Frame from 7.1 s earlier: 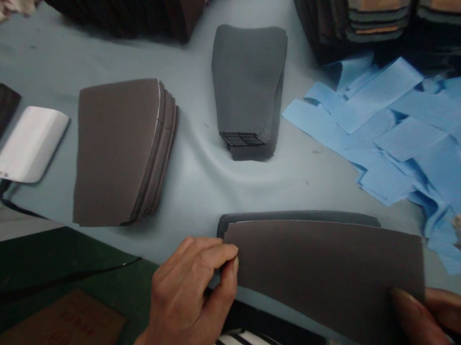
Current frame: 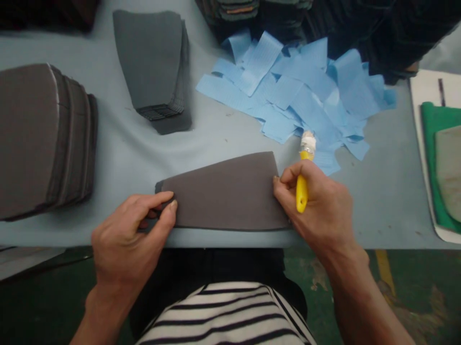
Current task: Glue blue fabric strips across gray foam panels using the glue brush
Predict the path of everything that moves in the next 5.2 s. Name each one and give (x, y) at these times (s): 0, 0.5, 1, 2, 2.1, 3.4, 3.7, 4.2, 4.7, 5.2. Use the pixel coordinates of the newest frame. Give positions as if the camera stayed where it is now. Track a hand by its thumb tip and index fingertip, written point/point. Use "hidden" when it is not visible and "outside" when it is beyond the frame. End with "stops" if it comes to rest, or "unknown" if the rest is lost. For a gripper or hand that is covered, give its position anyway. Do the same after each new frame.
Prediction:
yellow-handled glue brush: (304, 170) (304, 170) (304, 170) (294, 170) (295, 169) (290, 170) (303, 172) (264, 171) (286, 165) (259, 181)
brownish-gray foam panel: (225, 195) (228, 197) (227, 200) (222, 200) (222, 200) (216, 198) stops
left hand: (172, 204)/(174, 196) (172, 205)/(175, 198) (170, 206)/(173, 199) (168, 208)/(170, 199) (168, 208)/(171, 200) (247, 209)/(233, 175) (243, 204)/(232, 174) (236, 204)/(231, 175) (240, 205)/(233, 173) (239, 207)/(233, 175)
right hand: (276, 180)/(284, 185) (275, 182)/(284, 183) (273, 182)/(286, 191) (270, 191)/(262, 189) (270, 188)/(262, 191) (266, 185)/(263, 190) (259, 189)/(259, 191) (234, 191)/(237, 181) (262, 181)/(259, 173) (238, 199)/(233, 183)

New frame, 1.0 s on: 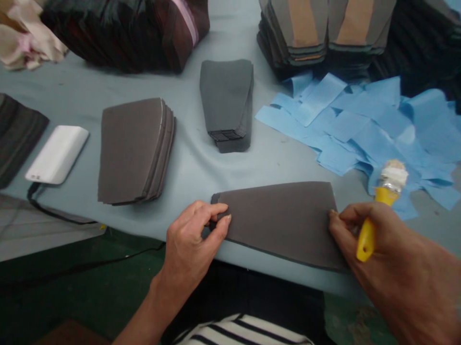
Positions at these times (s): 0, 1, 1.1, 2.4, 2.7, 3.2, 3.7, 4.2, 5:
yellow-handled glue brush: (380, 208) (367, 207) (369, 206) (362, 205) (389, 212) (329, 200) (354, 198) (326, 211) hidden
brownish-gray foam panel: (281, 222) (276, 221) (275, 221) (269, 217) stops
left hand: (224, 216)/(228, 210) (223, 218)/(226, 210) (223, 218)/(226, 210) (301, 236)/(288, 198) (298, 231)/(287, 197) (291, 228)/(284, 197) (295, 230)/(288, 195) (295, 232)/(287, 197) (296, 235)/(287, 197)
right hand: (337, 214)/(349, 227) (328, 223)/(320, 219) (329, 219)/(321, 221) (326, 216)/(322, 220) (323, 219)/(327, 222) (291, 214)/(294, 205) (320, 210)/(319, 201) (297, 225)/(296, 207) unknown

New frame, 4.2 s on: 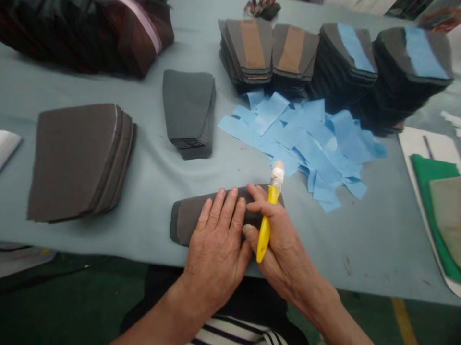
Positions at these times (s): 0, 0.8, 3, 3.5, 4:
yellow-handled glue brush: (269, 210) hidden (219, 214) (206, 217) (210, 205)
left hand: (249, 232)/(244, 200) (251, 234)/(243, 200) (254, 231)/(242, 200) (246, 224)/(242, 197) (244, 222)/(242, 196)

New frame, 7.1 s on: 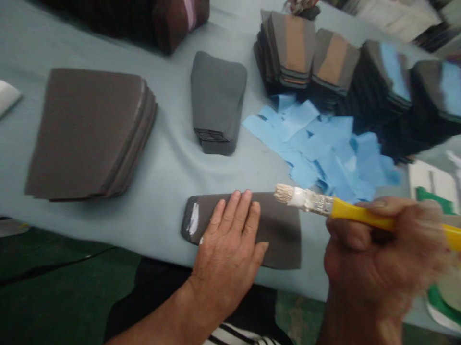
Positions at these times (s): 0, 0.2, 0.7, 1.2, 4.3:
yellow-handled glue brush: (371, 216) (433, 242) (402, 249) (407, 258) outside
left hand: (267, 237)/(258, 203) (265, 234)/(257, 202) (259, 234)/(261, 200) stops
right hand: (411, 203)/(368, 223) outside/(420, 238) (416, 228)/(368, 243) (409, 235)/(362, 247) (435, 56)/outside

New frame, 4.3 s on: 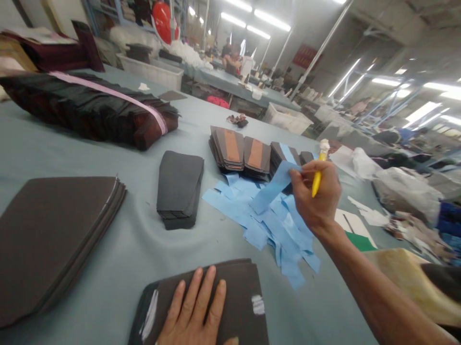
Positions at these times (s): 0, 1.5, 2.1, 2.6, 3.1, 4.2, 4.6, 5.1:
yellow-handled glue brush: (320, 169) hidden hidden outside outside outside (201, 314) (195, 297)
blue fabric strip: (274, 189) (353, 342) outside outside outside outside outside (179, 331)
left hand: (223, 323)/(222, 284) outside unknown

